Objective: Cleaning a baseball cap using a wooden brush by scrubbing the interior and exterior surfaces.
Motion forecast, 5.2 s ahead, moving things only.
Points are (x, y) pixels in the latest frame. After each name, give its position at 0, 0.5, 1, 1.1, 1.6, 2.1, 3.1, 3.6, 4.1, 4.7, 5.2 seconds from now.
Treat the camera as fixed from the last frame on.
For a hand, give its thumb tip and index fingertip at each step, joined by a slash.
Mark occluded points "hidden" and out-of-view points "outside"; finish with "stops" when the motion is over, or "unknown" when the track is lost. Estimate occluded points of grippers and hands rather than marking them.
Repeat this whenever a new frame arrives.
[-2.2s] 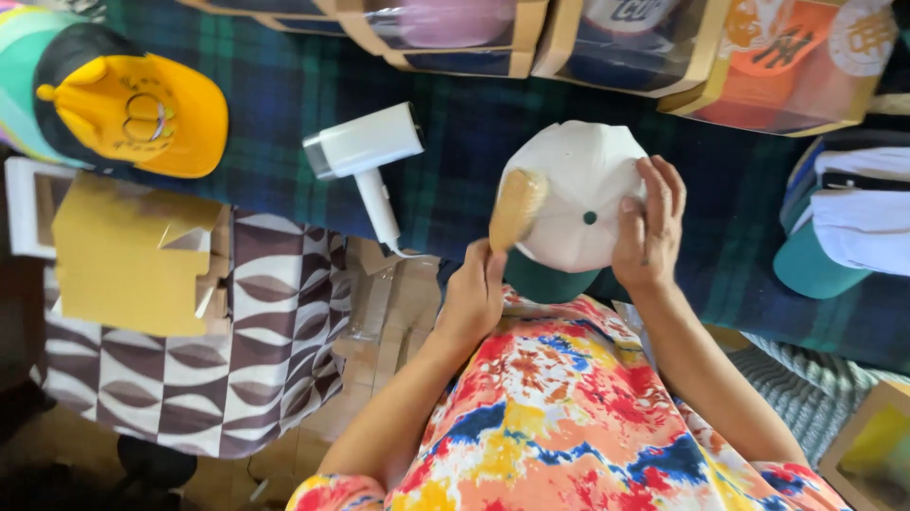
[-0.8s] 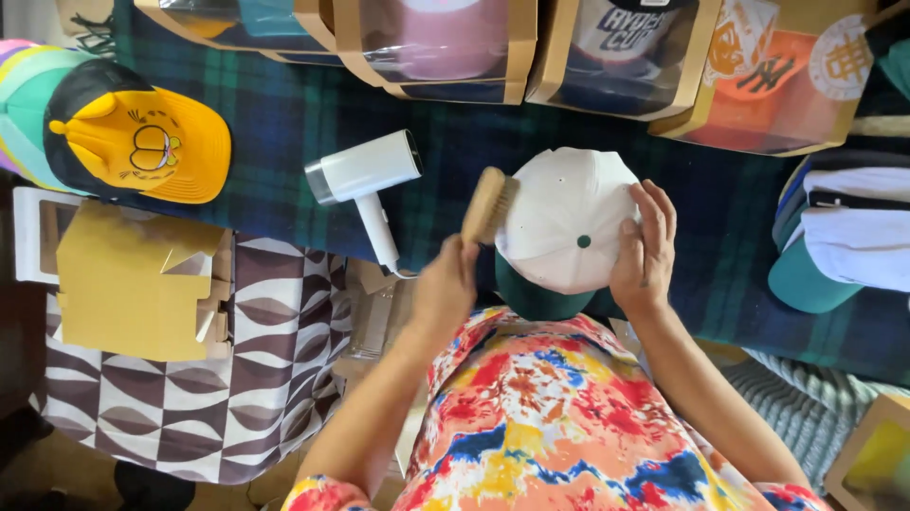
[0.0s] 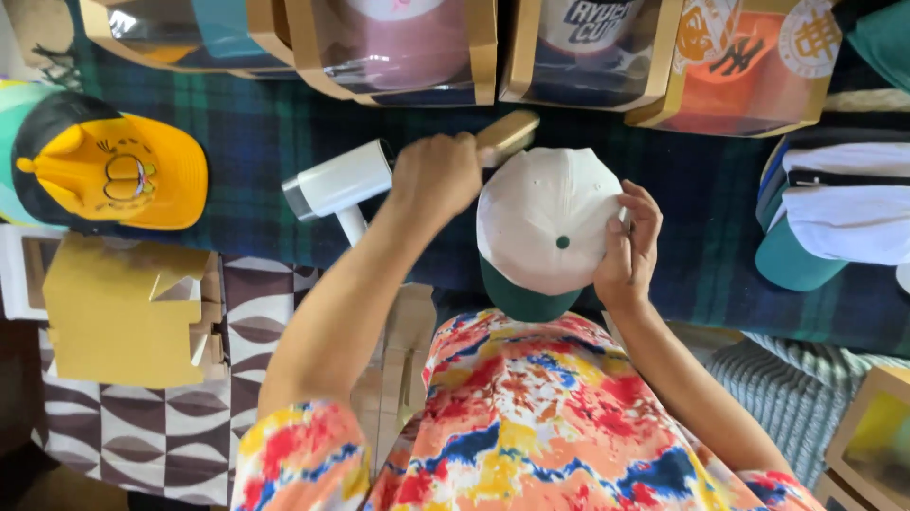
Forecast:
wooden brush: (502, 138) (613, 170) (586, 202) (494, 195) (457, 243) (452, 257) (493, 290) (514, 328) (511, 333) (608, 286) (497, 329)
left hand: (483, 151)/(462, 162) (582, 178)/(554, 184) (546, 242)/(524, 239) (471, 241)/(459, 244) (452, 281)/(442, 293) (446, 290)/(436, 301) (442, 246)/(490, 257) (456, 250)/(489, 268) (485, 256)/(494, 263) (477, 260)/(486, 265) (452, 270)/(487, 283)
right hand: (617, 223)/(623, 198) (632, 222)/(631, 210) (641, 213)/(633, 201) (635, 215)/(625, 202) (646, 213)/(635, 202) (637, 227)/(630, 219) (513, 319)/(536, 322) (535, 350)/(562, 349) (537, 345)/(555, 343) (633, 296)/(649, 296) (523, 346)/(542, 344)

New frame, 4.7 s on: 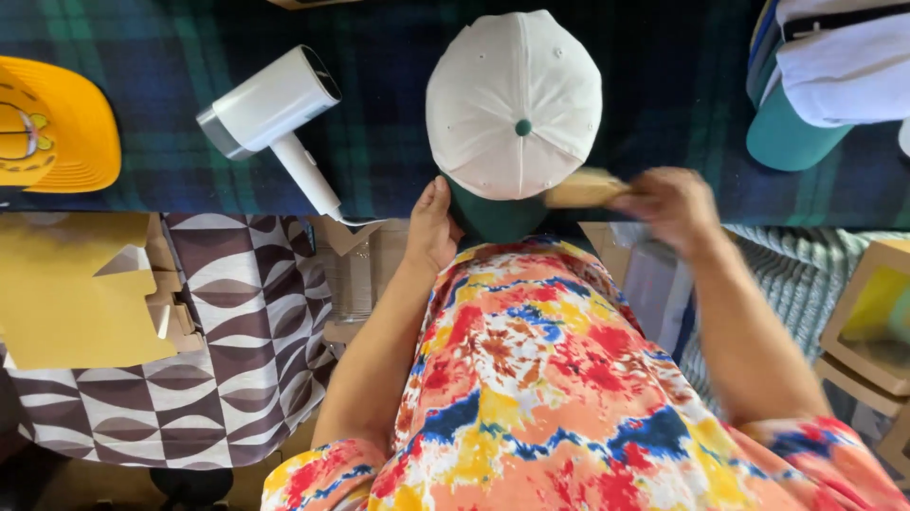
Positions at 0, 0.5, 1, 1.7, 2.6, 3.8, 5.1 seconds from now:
wooden brush: (587, 190) (466, 250) (607, 184) (487, 232) (571, 221) outside (556, 22)
left hand: (441, 184)/(452, 188) (412, 195)/(453, 205) (442, 197)/(451, 205) (460, 207)/(459, 207) (464, 205)/(467, 207) (539, 189)/(529, 168) (534, 194)/(530, 170)
right hand: (615, 197)/(632, 195) (496, 264)/(518, 259) (645, 210)/(652, 206) (521, 256)/(530, 251) (606, 242)/(633, 247) (614, 9)/outside (611, 70)/(596, 47)

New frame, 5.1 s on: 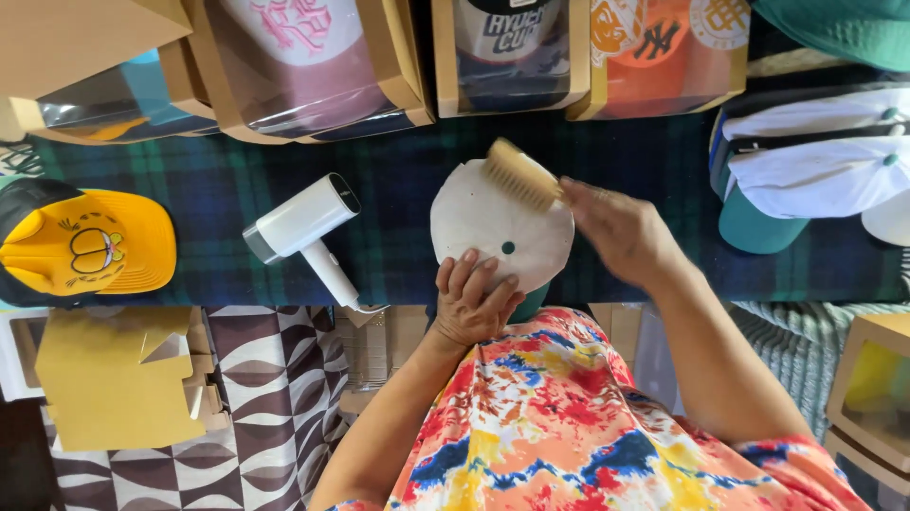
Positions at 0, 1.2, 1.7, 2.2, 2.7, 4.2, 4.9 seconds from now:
wooden brush: (528, 175) (518, 231) (575, 191) (524, 228) (585, 232) (488, 208) (533, 169)
left hand: (523, 296)/(518, 279) (521, 297)/(519, 280) (521, 297)/(521, 280) (522, 298)/(520, 279) (521, 298)/(517, 277) (457, 233)/(447, 240) (503, 189)/(483, 185)
right hand: (572, 210)/(561, 190) (586, 276)/(564, 252) (601, 213)/(592, 202) (580, 277)/(558, 251) (596, 277)/(576, 270) (544, 269)/(545, 262) (528, 273)/(530, 267)

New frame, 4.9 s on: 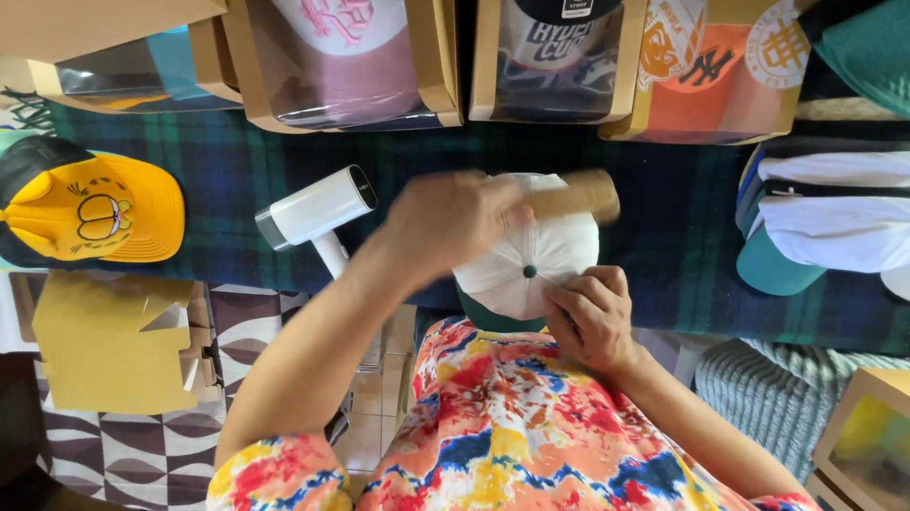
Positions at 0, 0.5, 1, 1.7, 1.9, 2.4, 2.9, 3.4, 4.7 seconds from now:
wooden brush: (567, 199) (495, 146) (435, 192) (519, 245) (432, 265) (436, 264) (521, 268) (440, 242) (617, 233)
left hand: (534, 217)/(511, 206) (461, 169)/(447, 172) (415, 213)/(404, 227) (488, 290)/(478, 289) (427, 289)/(419, 304) (433, 299)/(431, 311) (493, 312)/(476, 292) (430, 286)/(428, 279) (539, 353)/(552, 332)
right hand: (546, 300)/(548, 293) (547, 299)/(548, 293) (549, 297)/(551, 294) (554, 258)/(557, 258) (552, 251)/(550, 230) (553, 248)/(552, 219) (588, 251)/(582, 229) (589, 246)/(588, 227) (584, 279)/(573, 288)

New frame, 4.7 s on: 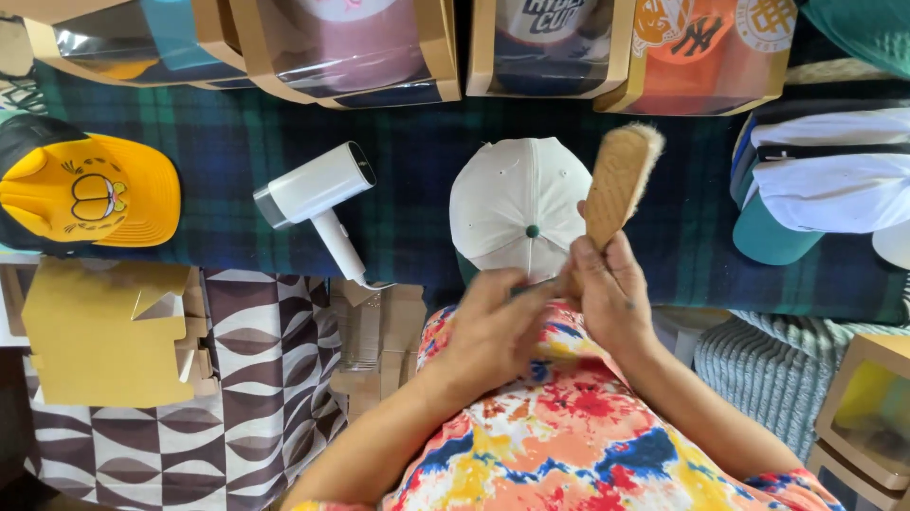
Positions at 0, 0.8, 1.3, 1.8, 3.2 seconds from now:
wooden brush: (616, 187) (576, 180) (600, 211) (470, 313) (656, 215)
left hand: (543, 311)/(555, 287) (486, 283)/(474, 264) (479, 284)/(468, 265) (463, 284)/(468, 271) (467, 265)/(475, 272)
right hand: (585, 235)/(574, 247) (600, 195)/(608, 210) (605, 249)/(614, 259) (495, 340)/(519, 337) (651, 254)/(665, 245)

